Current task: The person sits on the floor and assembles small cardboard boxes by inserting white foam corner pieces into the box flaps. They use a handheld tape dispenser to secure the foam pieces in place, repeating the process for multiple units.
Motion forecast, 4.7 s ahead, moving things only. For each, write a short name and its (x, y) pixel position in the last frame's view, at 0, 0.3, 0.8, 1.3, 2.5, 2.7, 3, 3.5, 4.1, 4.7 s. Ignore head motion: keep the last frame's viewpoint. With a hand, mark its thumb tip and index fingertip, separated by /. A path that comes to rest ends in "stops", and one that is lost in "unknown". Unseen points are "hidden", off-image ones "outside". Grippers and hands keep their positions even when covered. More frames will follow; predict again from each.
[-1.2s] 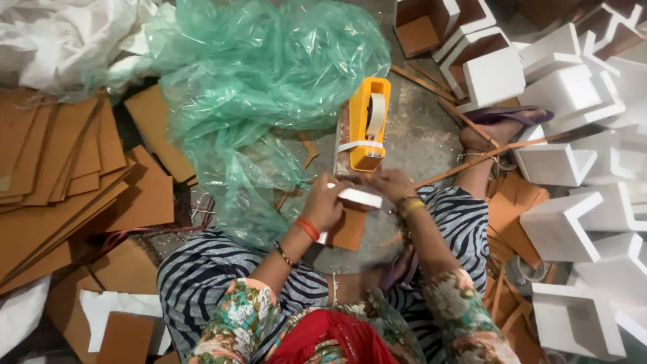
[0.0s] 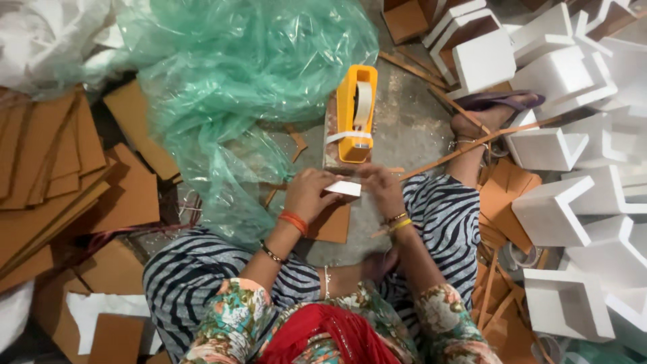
white foam corner piece with brown cardboard panels: (333, 206) (333, 205) (336, 203) (344, 209) (337, 205) (337, 205) (339, 201) (341, 204) (374, 213) (353, 216)
left hand: (340, 196)/(337, 178) (341, 194)/(342, 179) (340, 191)/(345, 175) (341, 199)/(354, 187) (340, 192)/(342, 175) (339, 191)/(344, 174) (343, 189)/(344, 170) (341, 195)/(349, 176) (349, 207)/(341, 182) (339, 194)/(331, 177)
right hand: (365, 178)/(362, 168) (366, 136)/(370, 148) (351, 201)/(366, 193) (361, 173)/(362, 174) (368, 130)/(368, 134) (366, 143)/(377, 161) (352, 199)/(364, 203) (356, 161)/(352, 159) (411, 186)/(391, 180) (381, 138)/(379, 140)

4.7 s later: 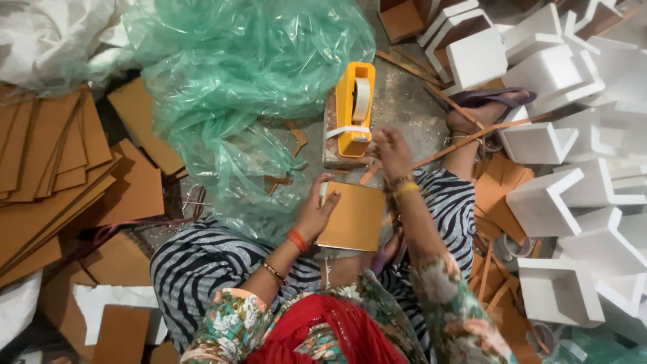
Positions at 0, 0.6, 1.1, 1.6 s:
white foam corner piece with brown cardboard panels: (351, 216) (357, 212) (357, 209) (362, 209)
left hand: (337, 194)/(329, 177) (350, 191)/(342, 175) (355, 195)/(341, 174) (362, 204)/(348, 175)
right hand: (378, 137)/(376, 139) (358, 198)/(382, 171) (352, 210)/(379, 163) (357, 169)/(360, 168)

